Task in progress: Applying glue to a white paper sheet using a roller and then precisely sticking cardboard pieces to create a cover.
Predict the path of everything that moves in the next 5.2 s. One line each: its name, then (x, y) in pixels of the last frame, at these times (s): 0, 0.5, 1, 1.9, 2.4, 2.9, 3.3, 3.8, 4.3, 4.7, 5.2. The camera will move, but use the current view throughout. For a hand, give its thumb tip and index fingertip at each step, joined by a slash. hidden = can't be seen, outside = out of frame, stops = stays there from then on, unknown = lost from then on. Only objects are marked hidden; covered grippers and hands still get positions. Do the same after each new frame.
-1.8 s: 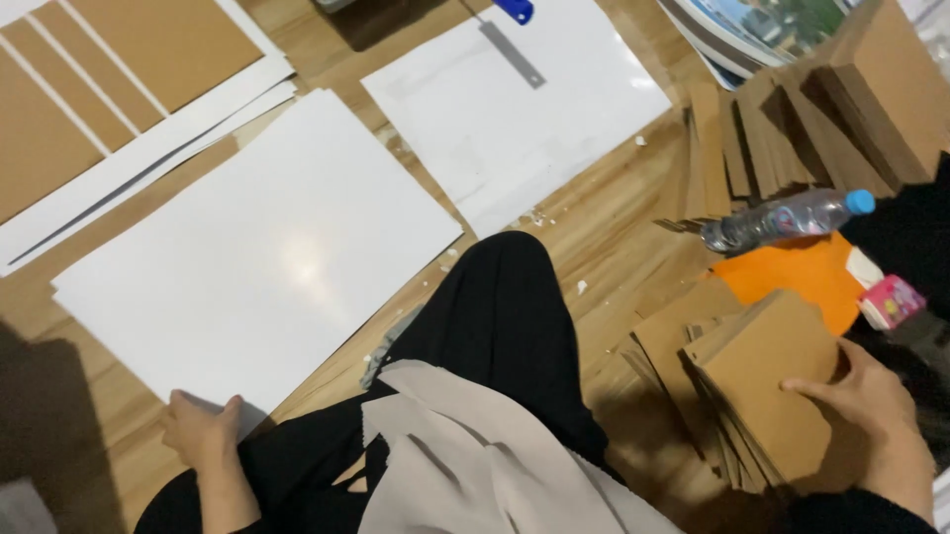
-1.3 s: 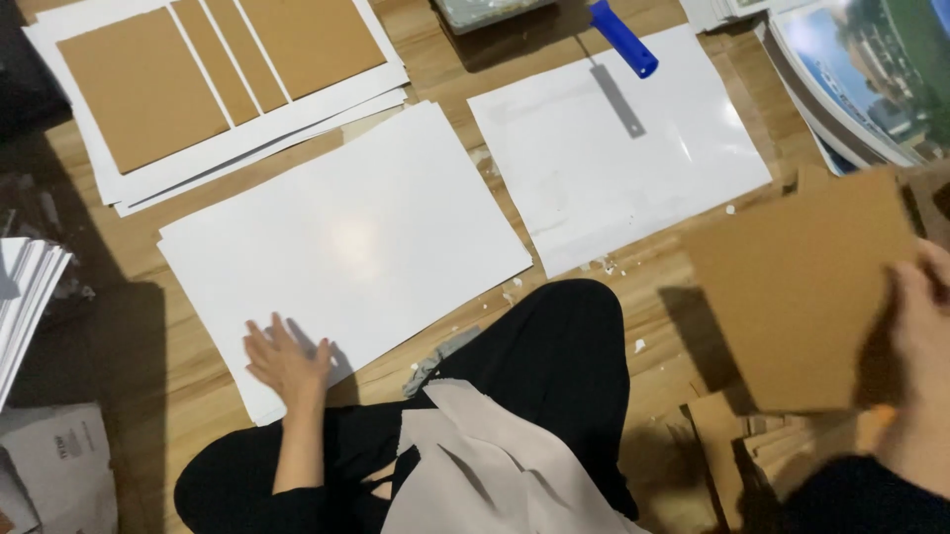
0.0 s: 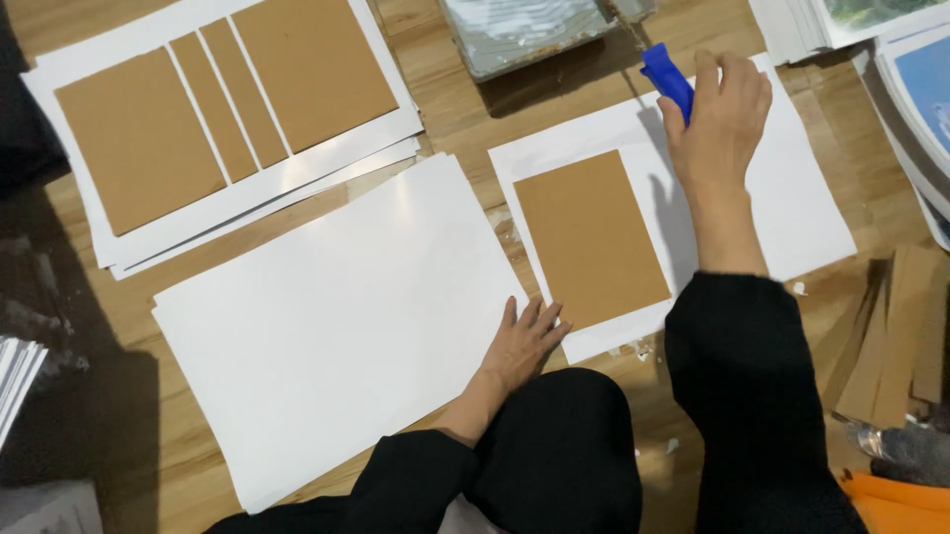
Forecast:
narrow brown cardboard strip: (908, 329) (908, 329) (910, 308) (646, 205) stops
narrow brown cardboard strip: hidden hidden hidden (905, 311) (905, 311) (893, 297) (826, 229) (679, 194) (677, 201) (669, 205) (669, 205)
glue roller with blue handle: (656, 62) (656, 62) (656, 62) (656, 62) (656, 62) (656, 62) (656, 62) (656, 62) (656, 62) (656, 62) (642, 80)
right hand: (668, 109)/(698, 68) (887, 352)/(928, 371) (885, 364)/(920, 373) (656, 249)/(680, 228) (733, 238)/(753, 230) (871, 337)/(900, 348) (806, 275)/(846, 266) (676, 228)/(700, 208) (676, 222)/(697, 208) (748, 112)/(769, 86) (699, 151)/(673, 92)

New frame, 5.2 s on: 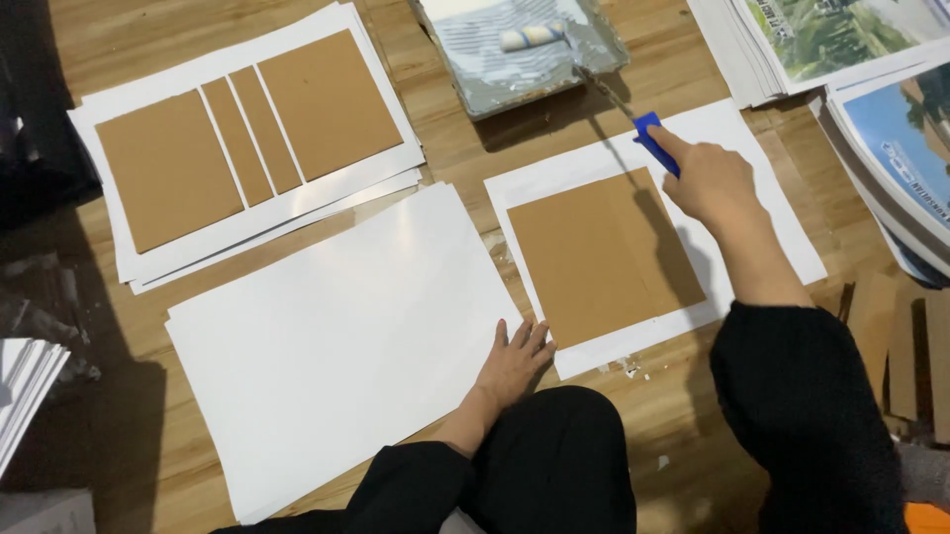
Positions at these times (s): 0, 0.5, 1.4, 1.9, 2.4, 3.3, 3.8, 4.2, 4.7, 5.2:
glue roller with blue handle: (629, 114) (642, 154) (619, 311) (634, 341) (650, 326) (681, 296) (750, 416) (691, 296) (777, 400) (548, 76)
right hand: (682, 178)/(657, 125) (688, 240)/(689, 185) (679, 413)/(657, 358) (701, 471)/(672, 397) unknown

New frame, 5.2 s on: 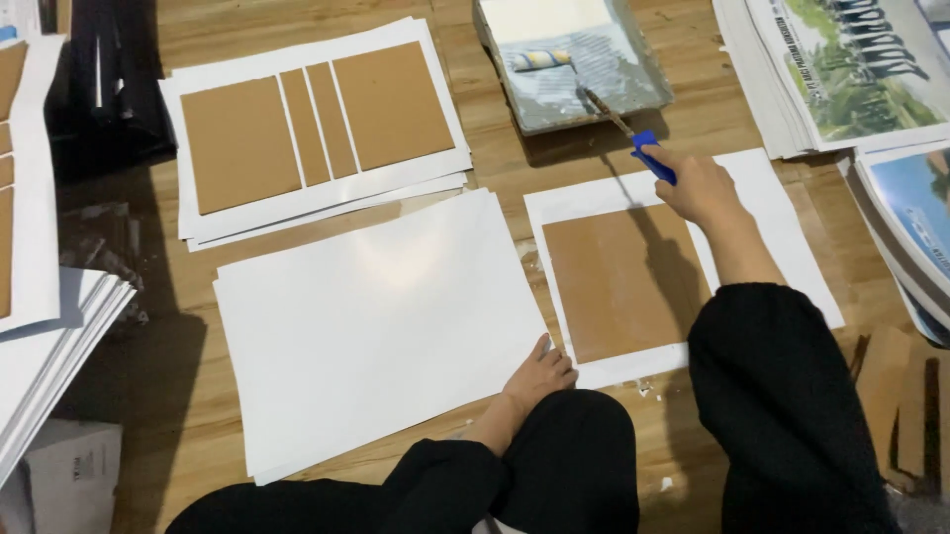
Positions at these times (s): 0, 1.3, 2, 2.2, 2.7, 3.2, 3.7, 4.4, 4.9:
glue roller with blue handle: (620, 125) (778, 299) (853, 455) (877, 501) (734, 356) (772, 496) (655, 361) outside (654, 141)
left hand: (571, 386)/(568, 373) (581, 385)/(578, 374) (583, 392)/(583, 380) (584, 394)/(582, 382) (579, 394)/(581, 378) (581, 397)/(583, 380) (574, 402)/(575, 380) (570, 402)/(573, 386) (542, 394)/(551, 372)
right hand: (668, 187)/(653, 152) (839, 386)/(816, 336) outside/(922, 533) outside (781, 442)/(761, 389) outside (704, 451)/(684, 404) outside (665, 208)/(679, 183)

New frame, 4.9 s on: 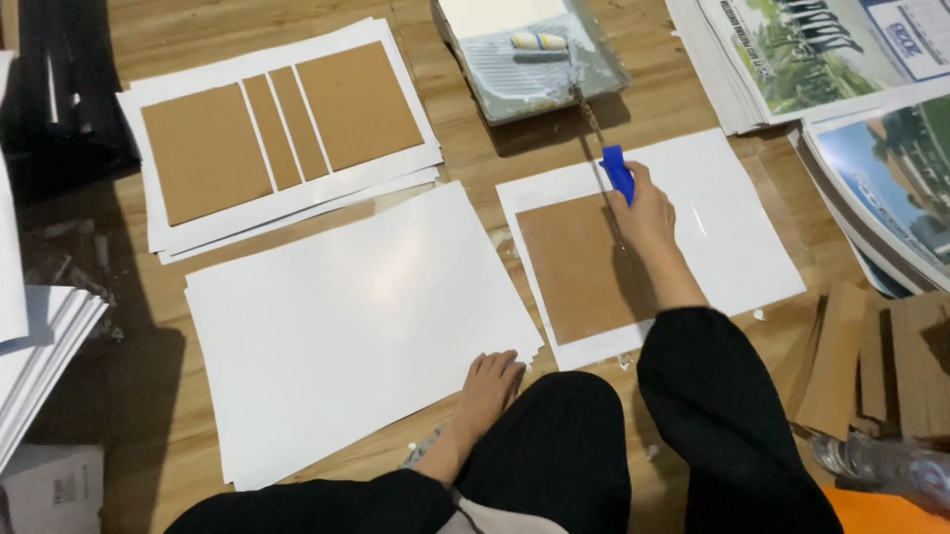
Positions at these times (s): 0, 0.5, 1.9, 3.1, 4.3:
large brown cardboard panel: (577, 271) (577, 271) (578, 278) (382, 304) (394, 296)
glue roller with blue handle: (600, 133) (588, 115) (588, 115) hidden hidden
thin stack of white paper sheets: (359, 329) (352, 330) (352, 330) (375, 309) (376, 318)
left hand: (516, 390)/(523, 367) (545, 326)/(546, 317) (557, 300)/(554, 301) (234, 421)/(234, 408) (232, 318)/(228, 285)
right hand: (620, 199)/(632, 174) (621, 282)/(628, 285) (547, 276)/(568, 276) (415, 303)/(415, 306) (428, 302)/(427, 303)

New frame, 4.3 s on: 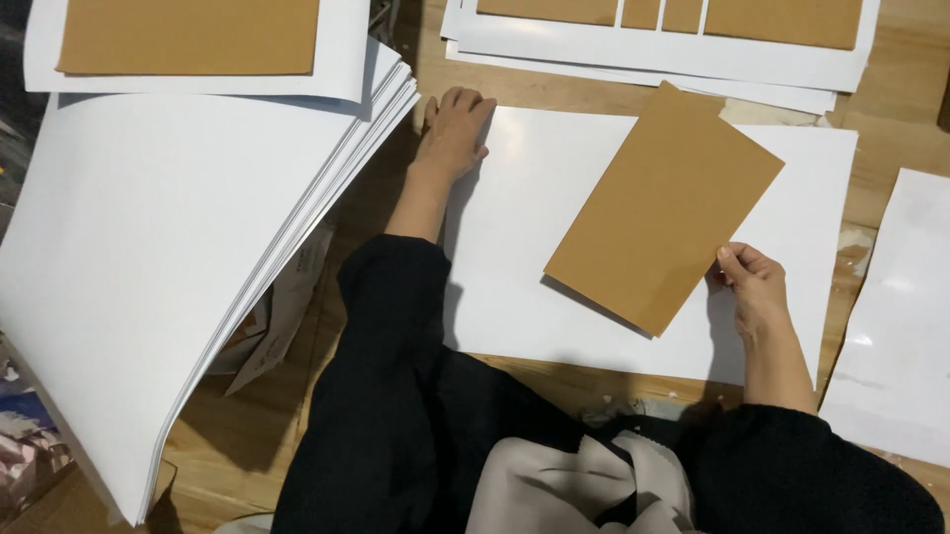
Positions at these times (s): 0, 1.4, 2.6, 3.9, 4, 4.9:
large brown cardboard panel: (663, 209) (559, 239) (548, 243) stops
thin stack of white paper sheets: (653, 245) (672, 259) stops
left hand: (479, 150)/(492, 104) (470, 258)/(468, 258) (468, 272)/(469, 272) stops
right hand: (721, 253)/(717, 252) (619, 252)/(618, 258) (612, 254)/(615, 260) (609, 247)/(620, 257) stops

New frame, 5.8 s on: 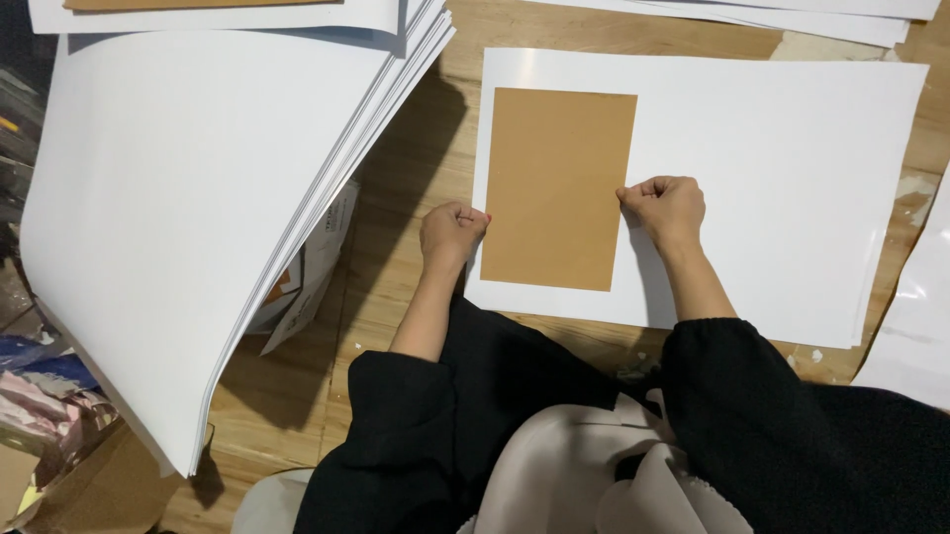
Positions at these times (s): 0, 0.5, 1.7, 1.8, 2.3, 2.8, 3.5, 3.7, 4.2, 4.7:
narrow brown cardboard strip: hidden hidden hidden hidden hidden hidden outside outside outside (739, 181)
left hand: (480, 224)/(480, 222) (486, 223)/(477, 219) (491, 245)/(494, 176) (491, 246)/(494, 178) (491, 246)/(494, 177) (490, 247)/(493, 181) (475, 241)/(493, 182) (472, 228)/(488, 175) (468, 220)/(495, 167) (610, 237)/(614, 155)
right hand: (622, 193)/(633, 204) (622, 197)/(635, 205) (632, 262)/(635, 234) (627, 264)/(630, 232) (618, 266)/(628, 231) (616, 268)/(627, 233) (829, 211)/(834, 204) outside outside (715, 234)/(712, 228)

